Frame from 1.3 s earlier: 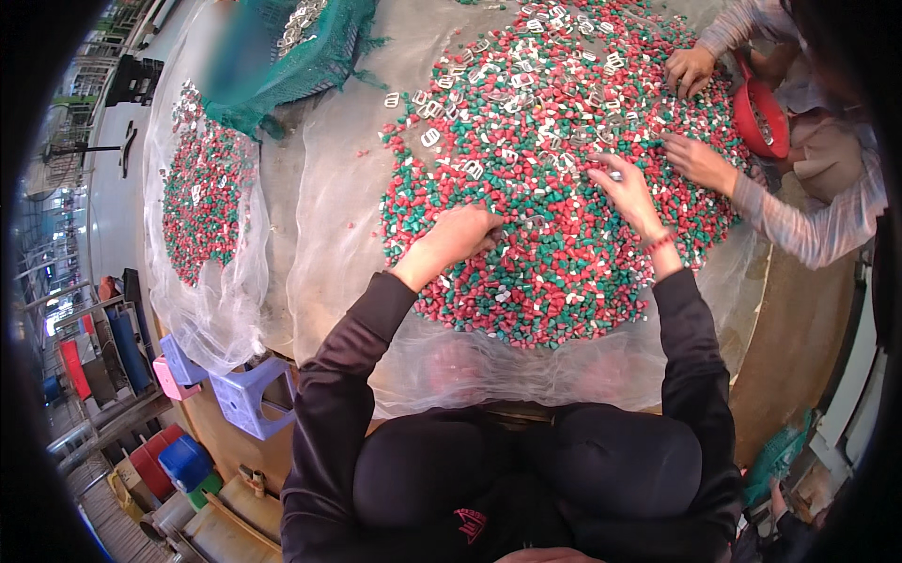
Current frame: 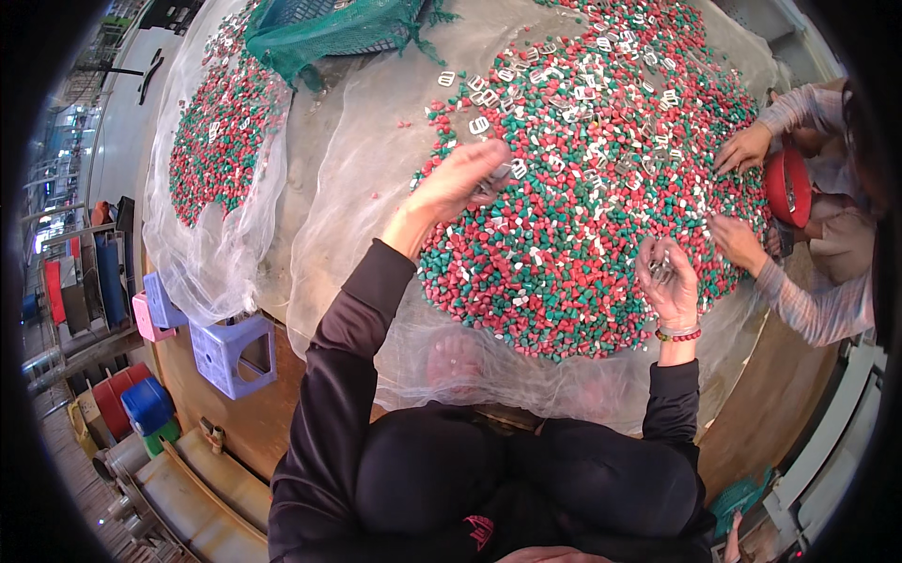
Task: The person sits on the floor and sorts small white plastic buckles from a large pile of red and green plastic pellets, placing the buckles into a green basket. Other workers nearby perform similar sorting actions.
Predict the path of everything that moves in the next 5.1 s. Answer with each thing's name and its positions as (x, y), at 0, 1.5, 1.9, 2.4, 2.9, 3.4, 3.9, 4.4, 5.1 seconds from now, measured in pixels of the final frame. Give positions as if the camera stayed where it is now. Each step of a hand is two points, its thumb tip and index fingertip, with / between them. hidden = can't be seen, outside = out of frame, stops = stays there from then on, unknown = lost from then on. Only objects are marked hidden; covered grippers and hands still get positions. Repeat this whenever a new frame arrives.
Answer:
bunch of silvery-white buckles: (661, 270) (624, 256) (620, 243) (548, 231) hidden hidden hidden hidden hidden
bunch of silvery-white buckles: (492, 182) hidden (524, 225) (546, 231) hidden hidden hidden hidden hidden
bunch of silvery-white buckles: hidden hidden hidden hidden hidden hidden (592, 216) (618, 209) (631, 206)
left hand: (502, 147)/(512, 162) (549, 184)/(546, 181) (540, 203)/(551, 205) (542, 188)/(569, 200) (485, 99)/(484, 79) (508, 174)/(524, 144) (566, 220)/(576, 197) (549, 177)/(562, 152) (522, 171)/(522, 170)
right hand: (674, 244)/(660, 258) (630, 239)/(613, 238) (659, 218)/(612, 206) (581, 261)/(579, 215) (596, 209)/(606, 156) (561, 197)/(547, 151) (593, 222)/(584, 196) (629, 191)/(605, 204) (557, 210)/(545, 206)

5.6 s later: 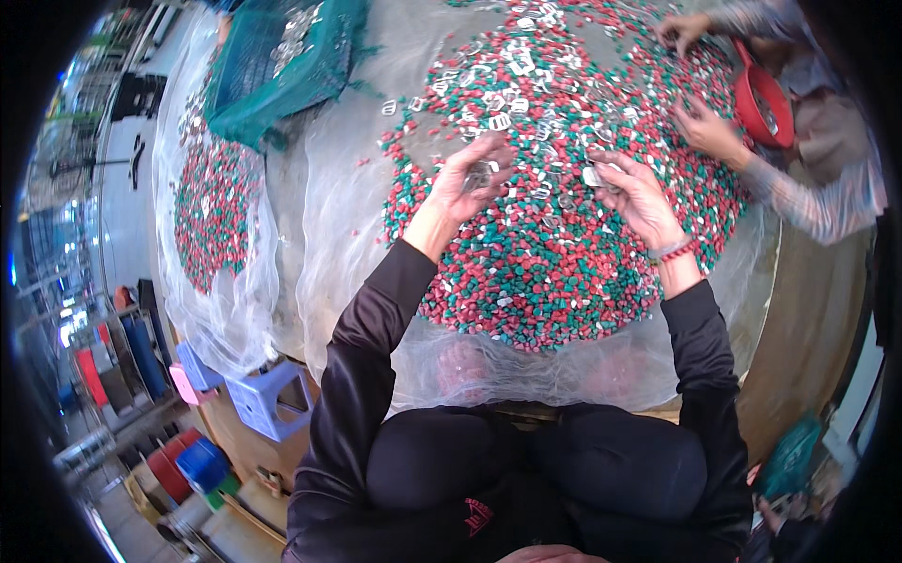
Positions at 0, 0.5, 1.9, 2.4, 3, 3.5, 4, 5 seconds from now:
bunch of silvery-white buckles: (596, 173) (597, 203) (577, 195) (583, 199) (508, 206) hidden hidden hidden
left hand: (482, 139)/(490, 143) (546, 175)/(535, 173) (490, 152)/(489, 153) (512, 163)/(506, 155) (501, 166)/(533, 172) (300, 44)/(303, 33) (507, 182)/(521, 156) (473, 211)/(491, 186)
right hand: (604, 166)/(592, 158) (584, 190)/(574, 191) (564, 199)/(558, 178) (578, 179)/(559, 166) (510, 205)/(492, 164) (572, 163)/(573, 113) (550, 194)/(526, 159) (535, 219)/(529, 178)

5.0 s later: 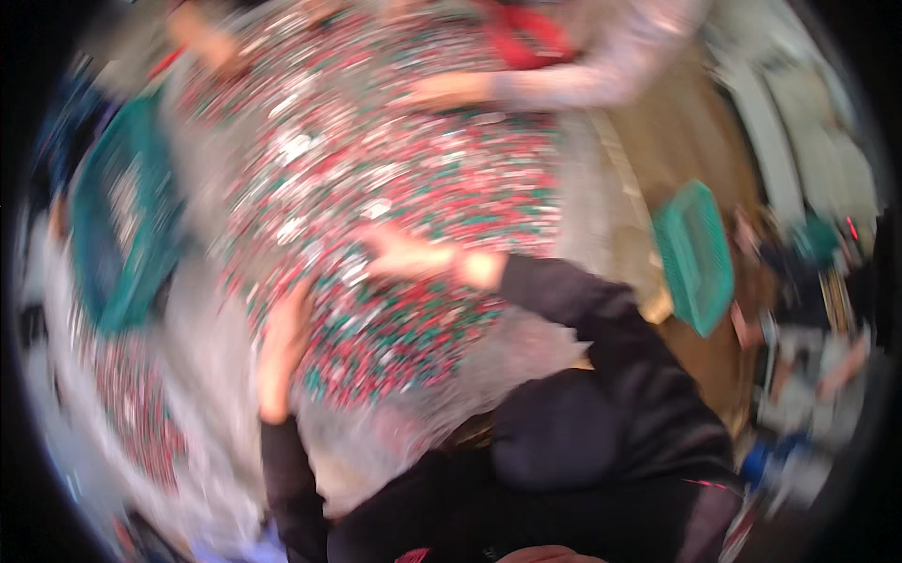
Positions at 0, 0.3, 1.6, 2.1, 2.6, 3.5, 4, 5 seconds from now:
bunch of silvery-white buckles: hidden (331, 278) (329, 267) (340, 248) (339, 274) (345, 293) (401, 250) (392, 227)
left hand: (312, 301)/(316, 271) (307, 284)/(306, 282) (316, 275)/(313, 265) (323, 272)/(321, 257) (322, 283)/(323, 269) (337, 307)/(340, 287) (368, 325)/(364, 329) (357, 261)/(343, 256)
right hand: (366, 274)/(343, 243) (335, 286)/(325, 283) (338, 250)/(327, 246) (348, 235)/(343, 241) (351, 243)/(347, 248) (353, 277)/(340, 274) (397, 261)/(399, 253) (375, 228)/(373, 225)

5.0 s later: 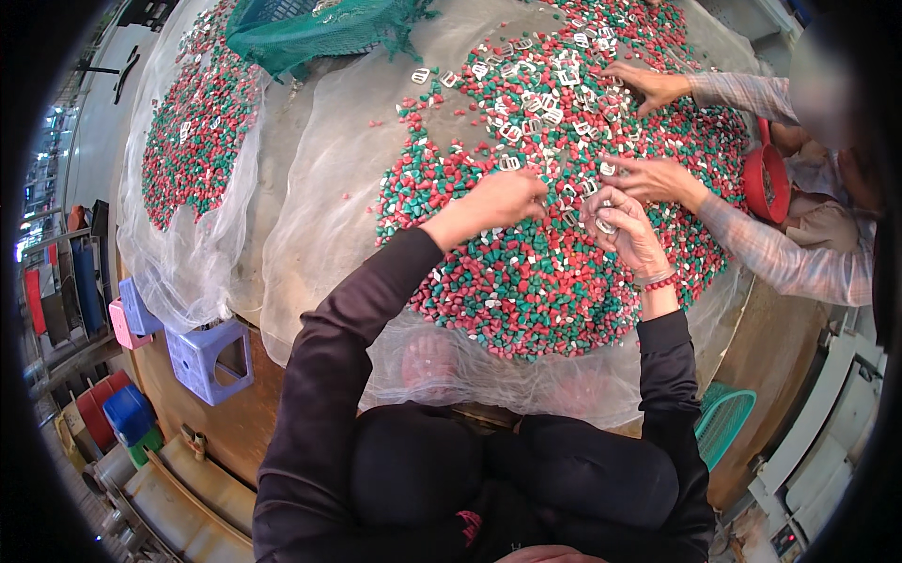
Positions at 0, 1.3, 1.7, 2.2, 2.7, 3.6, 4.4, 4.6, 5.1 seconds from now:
bunch of silvery-white buckles: (607, 221) (615, 187) (565, 227) (619, 191) (592, 201) (532, 223) hidden hidden hidden
left hand: (542, 209)/(532, 193) (543, 181)/(533, 173) (512, 186)/(497, 187) (527, 156)/(512, 163) (527, 157)/(525, 149) (524, 175)/(557, 192) (498, 142)/(524, 75) (507, 139)/(541, 82) (534, 202)/(548, 173)
right hand: (597, 208)/(595, 203) (618, 159)/(597, 157) (555, 226)/(561, 224) (596, 183)/(619, 206) (584, 188)/(588, 179) (574, 191)/(554, 211) (567, 193)/(582, 103) (570, 158)/(579, 85) (563, 210)/(562, 175)

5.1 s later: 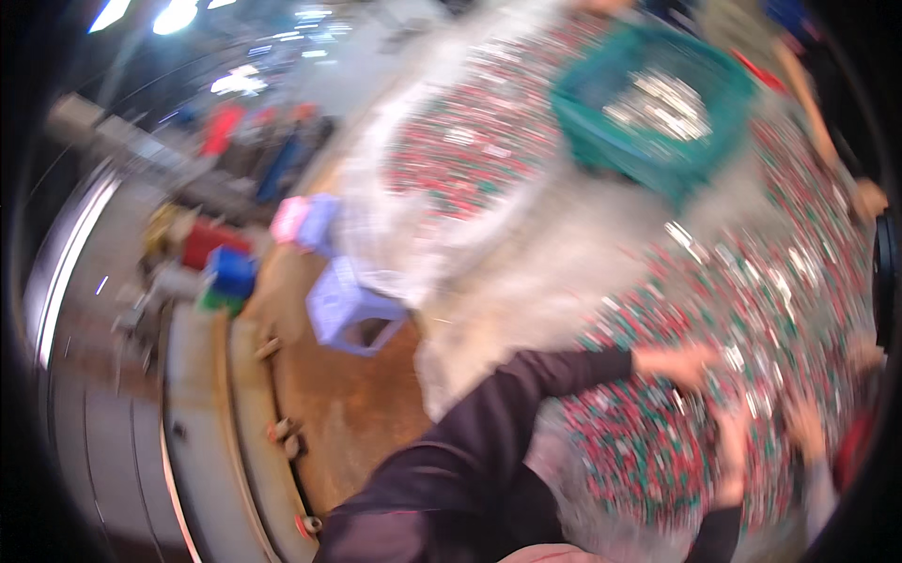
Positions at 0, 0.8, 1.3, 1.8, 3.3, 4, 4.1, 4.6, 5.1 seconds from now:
bunch of silvery-white buckles: hidden hidden hidden hidden (670, 367) (666, 349) (668, 353) (695, 378) (715, 394)
bunch of silvery-white buckles: hidden (735, 396) (737, 405) hidden hidden (742, 454) (726, 457) (717, 452) (706, 430)
left hand: (697, 390)/(721, 372) (706, 399)/(724, 389) (728, 396)/(725, 387) (717, 417)/(718, 398) (701, 350)/(692, 370) (688, 335)/(686, 343) (692, 352)/(687, 356) (702, 399)/(702, 395) (693, 418)/(704, 410)
right hand: (713, 409)/(728, 379) (737, 411)/(755, 374) (741, 403)/(744, 381) (739, 405)/(743, 384) (738, 426)/(741, 416) (762, 427)/(748, 427) (733, 428)/(729, 423) (725, 435)/(721, 434) (708, 421)/(704, 408)

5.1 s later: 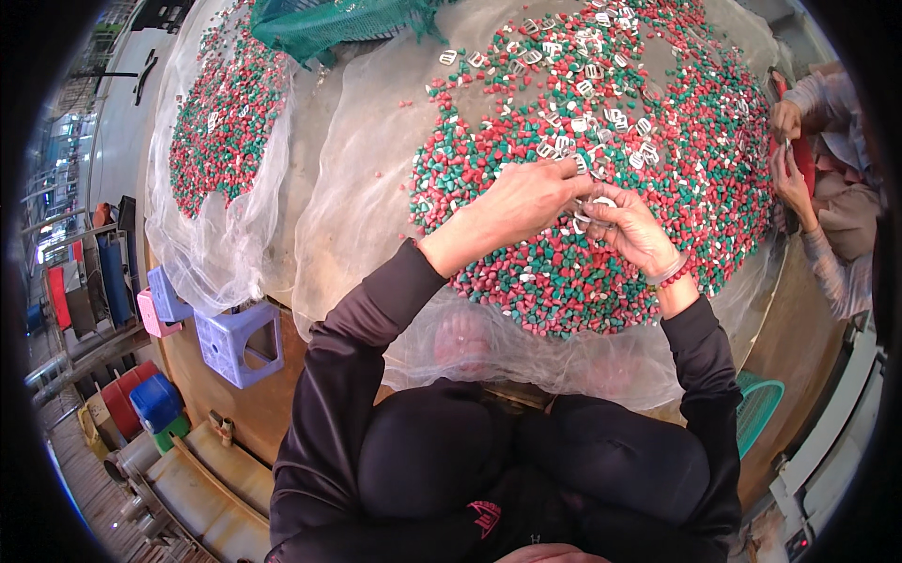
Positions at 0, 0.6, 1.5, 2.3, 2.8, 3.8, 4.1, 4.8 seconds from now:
bunch of silvery-white buckles: (579, 166) (548, 135) hidden hidden hidden hidden hidden hidden
bunch of silvery-white buckles: (599, 207) (607, 198) (640, 215) (618, 193) (604, 202) (599, 200) (662, 186) (605, 192)
left hand: (573, 202)/(579, 188) (544, 141)/(547, 130) (546, 141)/(528, 149) (550, 181)/(544, 172) (568, 191)/(559, 170) (569, 192)/(587, 174) (508, 120)/(514, 123) (540, 197)/(543, 176)
right hand: (593, 197)/(581, 188) (594, 198)/(586, 183) (636, 199)/(636, 203) (600, 190)/(607, 201) (593, 178)/(582, 175) (598, 180)/(586, 169) (660, 167)/(645, 163) (593, 197)/(597, 192)

